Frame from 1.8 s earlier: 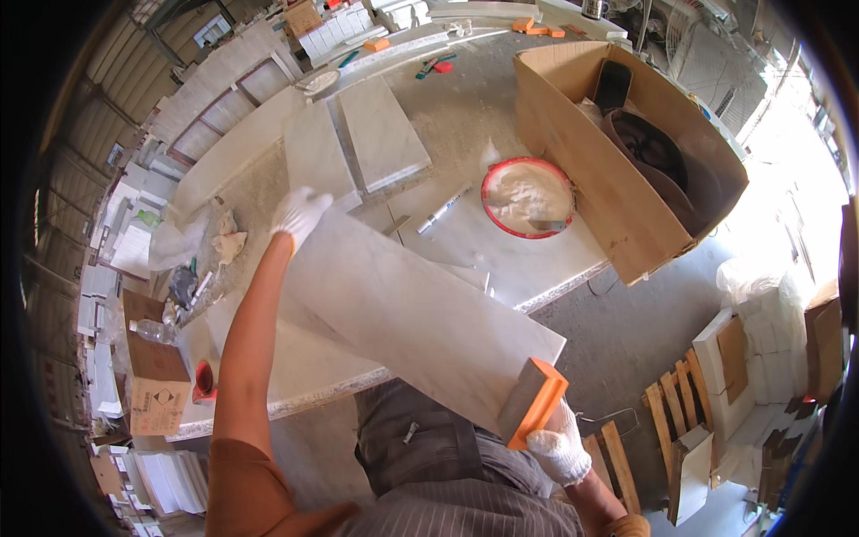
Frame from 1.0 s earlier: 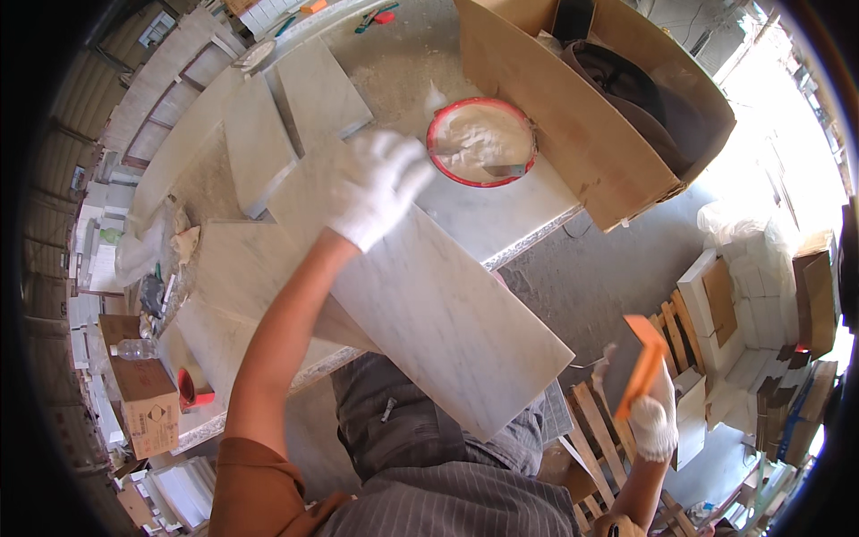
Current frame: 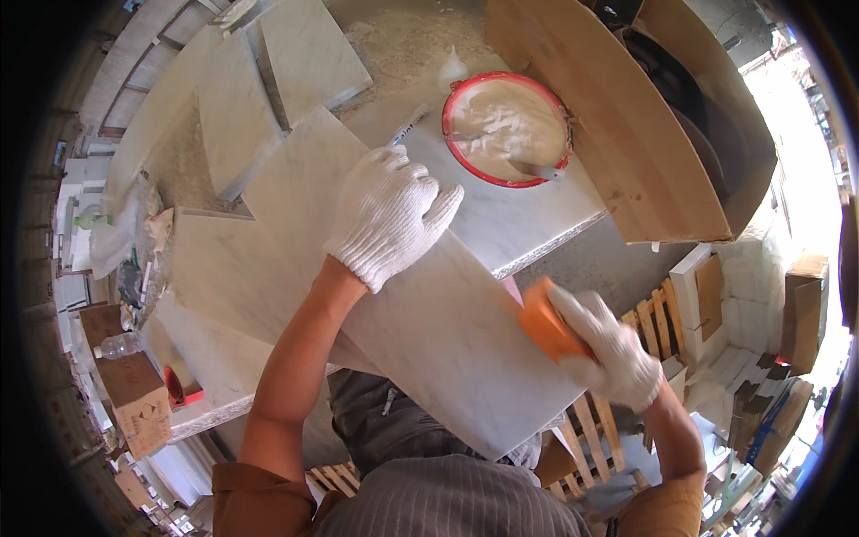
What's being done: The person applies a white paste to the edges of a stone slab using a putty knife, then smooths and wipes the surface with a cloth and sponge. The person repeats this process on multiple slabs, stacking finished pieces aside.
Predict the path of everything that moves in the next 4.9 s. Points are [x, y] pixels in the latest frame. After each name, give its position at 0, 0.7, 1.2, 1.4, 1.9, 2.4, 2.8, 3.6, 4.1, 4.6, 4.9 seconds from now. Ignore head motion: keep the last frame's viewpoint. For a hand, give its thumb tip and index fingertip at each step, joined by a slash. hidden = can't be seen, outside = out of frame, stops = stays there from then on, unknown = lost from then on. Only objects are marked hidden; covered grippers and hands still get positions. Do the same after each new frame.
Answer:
orange sanding block: [552, 322] [551, 322] [594, 369] [531, 294] [528, 294] [517, 288] [637, 323] [499, 219] stops
left hand: [452, 192]/[420, 204] [453, 187]/[416, 202] [453, 188]/[416, 204] [454, 185]/[418, 202] [453, 187]/[417, 203] [454, 185]/[415, 201] [486, 225]/[465, 190] [399, 417]/[408, 421] [431, 405]/[437, 411] [430, 400]/[435, 412] [438, 399]/[444, 398]
right hand: [577, 369]/[562, 297] [570, 372]/[562, 307] [594, 400]/[588, 343] [553, 347]/[538, 277] [552, 345]/[536, 273] [546, 338]/[524, 267] [625, 352]/[641, 302] [503, 248]/[501, 204] [532, 335]/[519, 297] [606, 385]/[602, 362] [484, 382]/[463, 349]

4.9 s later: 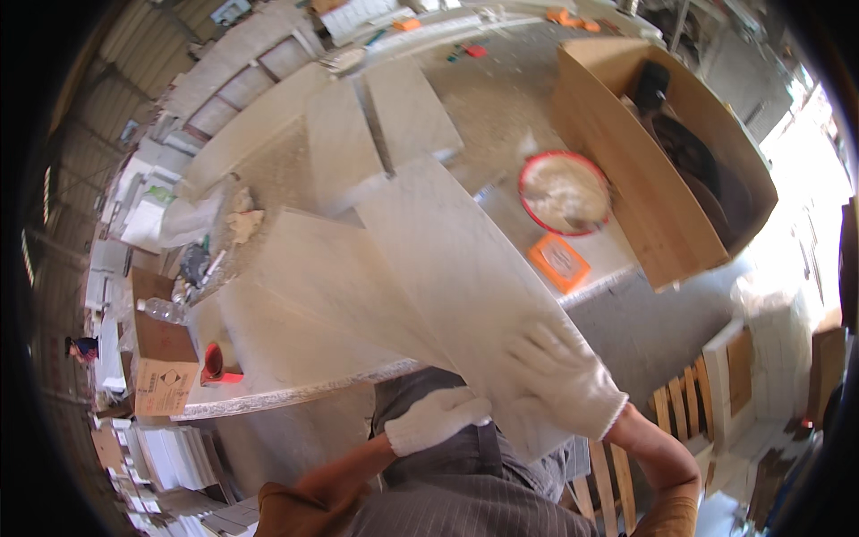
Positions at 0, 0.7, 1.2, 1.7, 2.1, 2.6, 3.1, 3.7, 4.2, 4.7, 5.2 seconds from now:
metal putty knife: [581, 223] [581, 223] [583, 225] [564, 244] [500, 256] [498, 271] [521, 273] [474, 284] [548, 250] [583, 228] [584, 214]
left hand: [484, 408]/[487, 413] [486, 412]/[486, 411] [487, 434]/[490, 430] [490, 430]/[494, 428] [495, 428]/[496, 428] [492, 425]/[494, 426] [482, 424]/[488, 424] [512, 297]/[522, 300] [461, 329]/[466, 348] [500, 421]/[490, 438] [529, 408]/[535, 396]
right hand: [530, 386]/[517, 352] [585, 367]/[575, 327] [595, 233]/[606, 212] [584, 253]/[576, 242] [537, 266]/[526, 251] [537, 272]/[523, 258] [556, 273]/[541, 261] [531, 314]/[513, 280] [580, 282]/[569, 257] [604, 245]/[596, 230] [601, 222]/[598, 212]

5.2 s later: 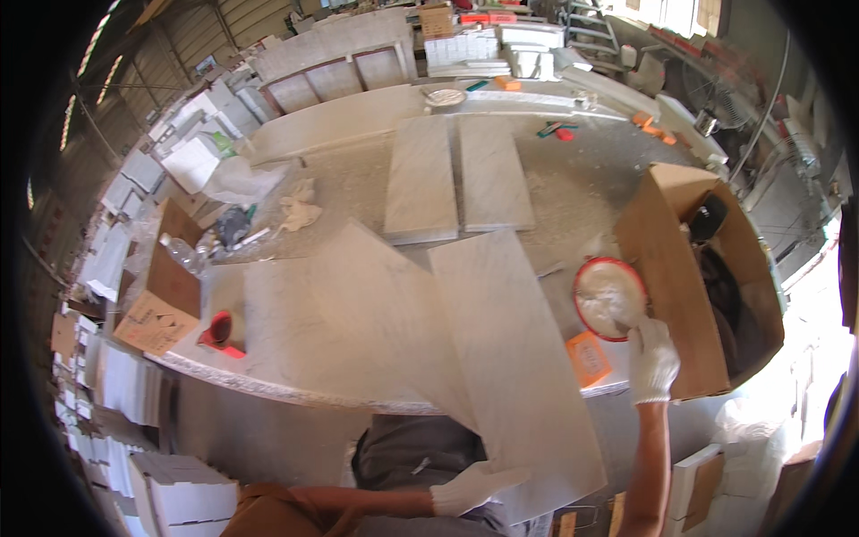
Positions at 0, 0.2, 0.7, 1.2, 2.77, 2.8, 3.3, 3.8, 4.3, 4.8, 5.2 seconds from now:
white marble slab: [517, 369] [526, 376] [525, 388] [503, 321] [500, 168] [498, 169] [499, 174] [502, 171] [500, 169] [500, 176] [498, 179]
left hand: [526, 475]/[530, 467] [528, 468]/[535, 449] [496, 450]/[502, 420] [448, 382]/[459, 362] [477, 181]/[479, 180] [477, 181]/[479, 180] [483, 184]/[474, 182] [527, 186]/[516, 172] [526, 177]/[524, 171] [504, 167]/[484, 151] [497, 168]/[472, 153]
right hand: [639, 333]/[639, 324] [646, 361]/[647, 345] [577, 406]/[577, 389] [625, 370]/[626, 364] [616, 370]/[614, 369] [616, 369]/[614, 368] [614, 367]/[612, 365] [615, 368]/[611, 367] stops

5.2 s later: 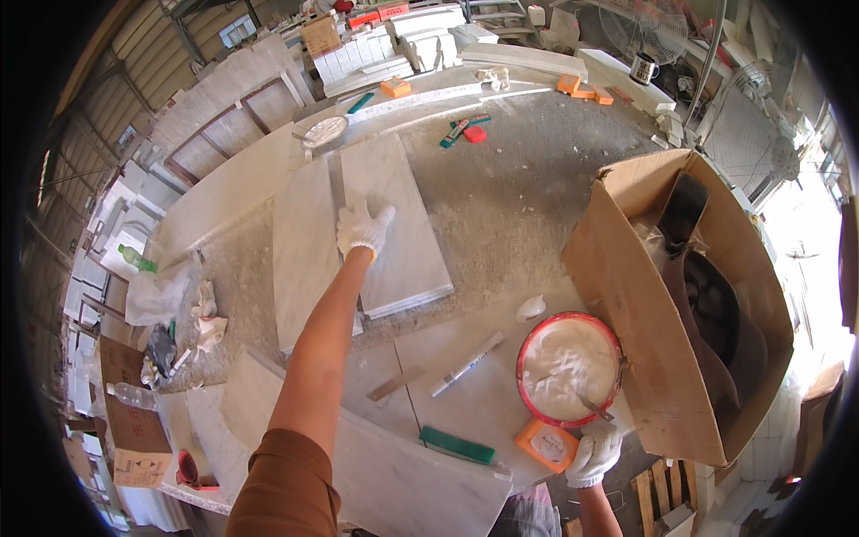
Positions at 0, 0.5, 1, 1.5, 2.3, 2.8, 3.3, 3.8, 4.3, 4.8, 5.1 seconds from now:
thin steel scraper blade: [537, 383] [537, 383] [537, 383] [537, 383] [537, 383] [533, 374] [456, 421] [409, 441] [413, 444] stops
left hand: [391, 211]/[359, 199] [395, 209]/[366, 194] [433, 323]/[434, 286] [443, 487]/[426, 443] [268, 388]/[242, 357] [350, 453]/[318, 413] [348, 453]/[319, 418] [345, 451]/[317, 420] stops
right hand: [585, 435]/[584, 431] [587, 436]/[586, 430] [595, 427]/[593, 418] [597, 419]/[594, 408] [624, 422]/[627, 408] [536, 378]/[534, 361] [492, 409]/[491, 398] [446, 439]/[438, 430] [450, 445]/[437, 434] [457, 447]/[445, 438] [453, 447]/[441, 440]

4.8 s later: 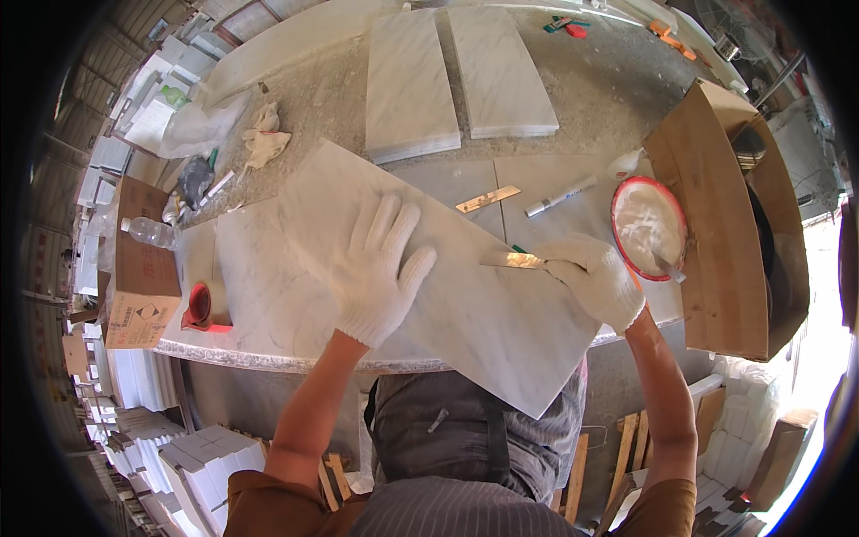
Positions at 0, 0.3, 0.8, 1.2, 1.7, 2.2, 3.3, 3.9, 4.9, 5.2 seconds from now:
thin steel scraper blade: [511, 259] [508, 262] [507, 261] [514, 275] [511, 272] [521, 276] [631, 339] [649, 361] [595, 349] [588, 363]
left hand: [429, 254]/[411, 212] [428, 250]/[413, 210] [425, 250]/[411, 211] [424, 251]/[409, 211] [424, 250]/[410, 210] [423, 249]/[410, 209] [462, 283]/[452, 227] [514, 467]/[523, 447] [436, 334]/[441, 288] [336, 220]/[319, 190]
right hand: [554, 266]/[542, 255] [551, 265]/[538, 256] [552, 260]/[541, 253] [554, 269]/[540, 260] [549, 268]/[537, 259] [564, 271]/[552, 263] [629, 371]/[632, 350] [629, 384]/[628, 370] [586, 380]/[584, 367] [583, 386]/[579, 371]

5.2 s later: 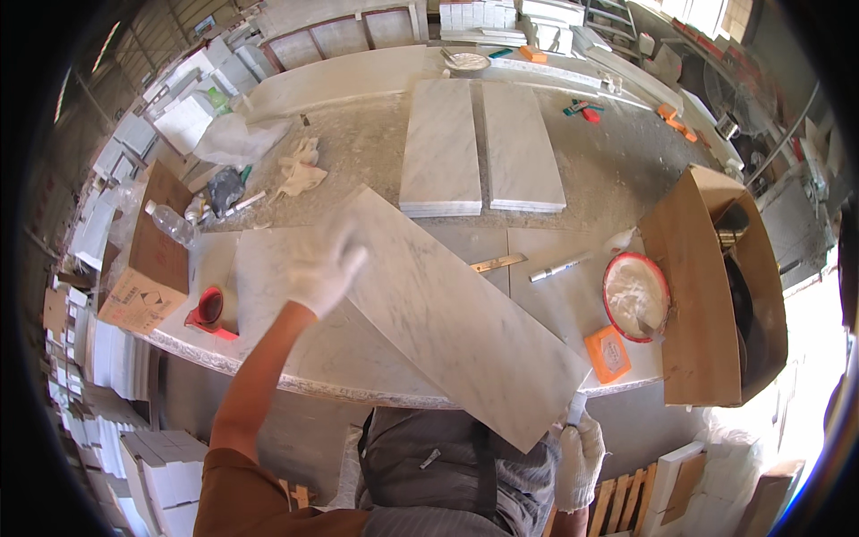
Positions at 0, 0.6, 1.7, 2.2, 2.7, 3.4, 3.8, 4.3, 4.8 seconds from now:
white marble slab: [450, 315] [453, 323] [494, 358] [497, 355] [493, 367] stops
thin steel scraper blade: [574, 409] [552, 401] [614, 429] [613, 428] [637, 424] [646, 434] [646, 431] [640, 404] [634, 329]
thin steel scraper blade: [498, 263] [498, 263] [510, 259] [513, 253] [515, 246] [508, 309] stops
left hand: [367, 260]/[355, 229] [349, 227]/[341, 211] [498, 270]/[496, 246] [496, 244]/[492, 228] [508, 251]/[504, 244] [499, 296]/[501, 294] [503, 293]/[504, 291] [501, 297]/[501, 296] [498, 299]/[500, 294]
right hand: [569, 429]/[566, 416] [550, 430]/[547, 421] [601, 448]/[597, 442] [601, 444]/[600, 439] [627, 438]/[622, 429] [633, 447]/[626, 441] [632, 445]/[627, 437] [627, 430]/[624, 423] [646, 356]/[648, 344]

